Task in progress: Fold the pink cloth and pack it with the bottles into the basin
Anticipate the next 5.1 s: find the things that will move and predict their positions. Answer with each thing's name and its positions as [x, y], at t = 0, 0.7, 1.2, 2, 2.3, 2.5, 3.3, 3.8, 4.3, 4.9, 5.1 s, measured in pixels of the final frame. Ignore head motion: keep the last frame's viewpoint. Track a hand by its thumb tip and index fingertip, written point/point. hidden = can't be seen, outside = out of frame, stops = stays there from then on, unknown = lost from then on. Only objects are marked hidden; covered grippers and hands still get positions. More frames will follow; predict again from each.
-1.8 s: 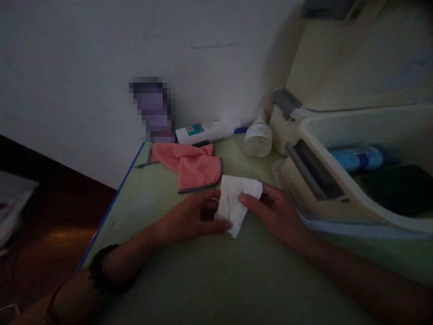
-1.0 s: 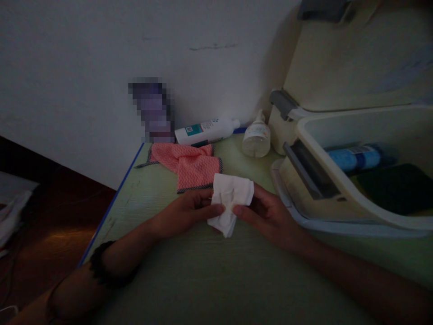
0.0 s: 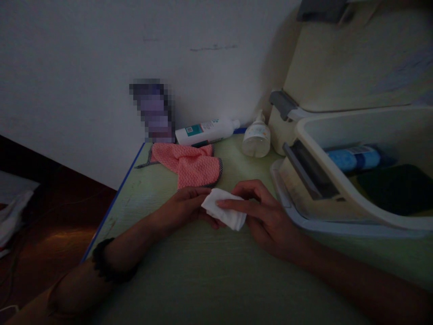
white folded tissue: [225, 209] [233, 199] [232, 204] [221, 207] [222, 208] [222, 208] [220, 207] stops
left hand: [220, 197]/[227, 204] [223, 198]/[225, 199] [226, 211]/[223, 198] [224, 208]/[216, 196] [226, 208]/[224, 200] stops
right hand: [247, 213]/[217, 206] [244, 200]/[233, 182] [228, 213]/[228, 205] [235, 203]/[234, 200] [237, 204]/[235, 205] [236, 206]/[235, 206] [234, 207]/[234, 209] [234, 207]/[230, 207] [234, 208]/[232, 205] [233, 207]/[234, 208] [234, 207]/[232, 209]

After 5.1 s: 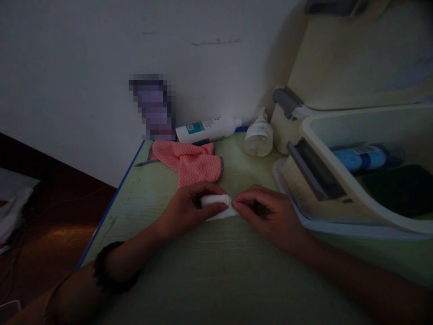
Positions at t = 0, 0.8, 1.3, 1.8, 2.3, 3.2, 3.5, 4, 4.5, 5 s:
white folded tissue: [219, 206] [217, 206] [218, 206] [216, 203] [216, 203] [221, 199] [227, 204] [226, 197] stops
left hand: [225, 207]/[225, 198] [227, 208]/[222, 201] [225, 208]/[223, 200] [223, 203]/[219, 192] [223, 203]/[218, 192] [227, 216]/[233, 191] [230, 218]/[232, 194] [220, 190]/[216, 180] [221, 194]/[223, 179] [221, 192]/[220, 170]
right hand: [236, 207]/[233, 208] [234, 209]/[231, 204] [234, 207]/[229, 206] [234, 210]/[231, 201] [234, 209]/[232, 205] [234, 208]/[236, 204] [235, 205]/[233, 192] [234, 210]/[234, 195] [231, 213]/[231, 192] [233, 216]/[232, 192]

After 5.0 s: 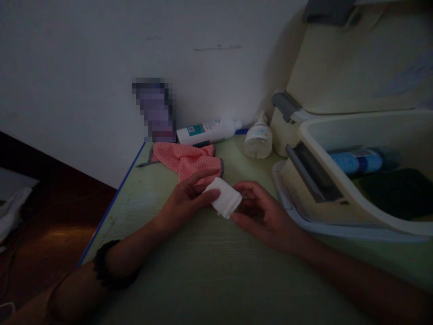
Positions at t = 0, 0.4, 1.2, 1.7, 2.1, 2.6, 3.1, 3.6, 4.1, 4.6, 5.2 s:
white folded tissue: [224, 198] [222, 203] [221, 203] [220, 203] [221, 204] [219, 202] [220, 203] [219, 204] [218, 203] [218, 211] [214, 199]
left hand: [221, 193]/[220, 172] [226, 208]/[228, 189] [226, 213]/[225, 199] [227, 209]/[222, 199] [228, 213]/[223, 201] [225, 206]/[222, 190] [225, 208]/[224, 194] [225, 208]/[225, 195] [225, 205]/[223, 195] [229, 221]/[224, 208] [224, 197]/[219, 193]
right hand: [233, 218]/[231, 194] [231, 217]/[230, 197] [230, 220]/[233, 206] [228, 223]/[231, 210] [229, 222]/[232, 213] [232, 218]/[229, 212] [231, 220]/[231, 214] [232, 219]/[230, 215] [232, 216]/[228, 212] [231, 213]/[232, 214] [236, 209]/[226, 202]

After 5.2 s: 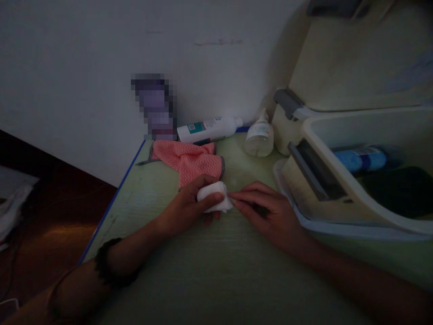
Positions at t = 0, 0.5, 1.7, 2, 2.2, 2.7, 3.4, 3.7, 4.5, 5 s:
left hand: [225, 195]/[220, 191] [228, 209]/[221, 194] [230, 213]/[226, 205] [224, 206]/[224, 198] [225, 201]/[223, 198] [226, 204]/[224, 200] [224, 198]/[223, 196] [224, 195]/[221, 196] [224, 199]/[223, 198] [225, 200]/[222, 199]
right hand: [237, 207]/[227, 200] [236, 207]/[229, 198] [240, 208]/[228, 203] [239, 211]/[224, 197] [239, 211]/[225, 197] [237, 212]/[223, 197] [235, 212]/[223, 195] [233, 215]/[220, 193] [234, 215]/[223, 196] [232, 215]/[224, 198]

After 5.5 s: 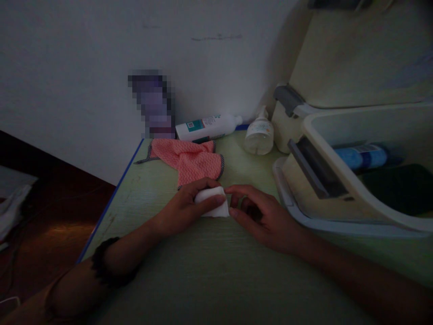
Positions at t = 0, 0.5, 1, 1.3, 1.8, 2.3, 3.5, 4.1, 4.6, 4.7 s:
white folded tissue: [212, 201] [218, 203] [227, 201] [228, 204] [228, 215] [232, 201] [235, 220] outside [372, 188] [357, 191]
left hand: [225, 199]/[222, 197] [229, 205]/[226, 199] [227, 210]/[225, 197] [223, 202]/[220, 193] [223, 223]/[221, 206] [220, 201]/[222, 198] [227, 220]/[222, 204] [368, 110]/[347, 115] [335, 131]/[317, 130] [335, 132]/[317, 132]
right hand: [233, 214]/[223, 195] [229, 215]/[230, 197] [232, 209]/[232, 197] [232, 205]/[229, 203] [231, 221]/[235, 216] [232, 200]/[224, 198] [238, 231]/[221, 212] outside/[409, 135] [345, 185]/[336, 185] [333, 187]/[323, 186]

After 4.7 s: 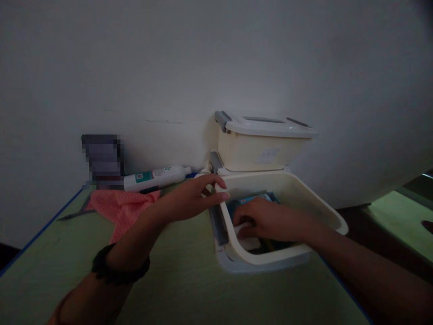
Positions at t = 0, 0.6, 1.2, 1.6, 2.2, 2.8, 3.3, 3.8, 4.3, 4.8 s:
white folded tissue: [248, 237] [249, 240] [250, 242] [252, 237] [253, 230] [225, 233] [116, 230] [135, 233] [139, 229] [139, 229]
cream plastic basin with gray latches: [273, 220] [273, 220] [273, 220] [273, 220] [274, 218] [250, 212] [141, 215] [161, 220] [155, 220] [151, 221]
left hand: [228, 196]/[225, 192] [224, 201]/[224, 194] [221, 203]/[226, 195] [222, 203]/[225, 197] [227, 199]/[223, 197] [186, 189]/[175, 185] [74, 188]/[67, 185] [104, 190]/[116, 190] [113, 184]/[126, 174] [112, 184]/[125, 174]
right hand: [241, 234]/[236, 233] [243, 229]/[239, 229] [253, 233]/[241, 242] unknown

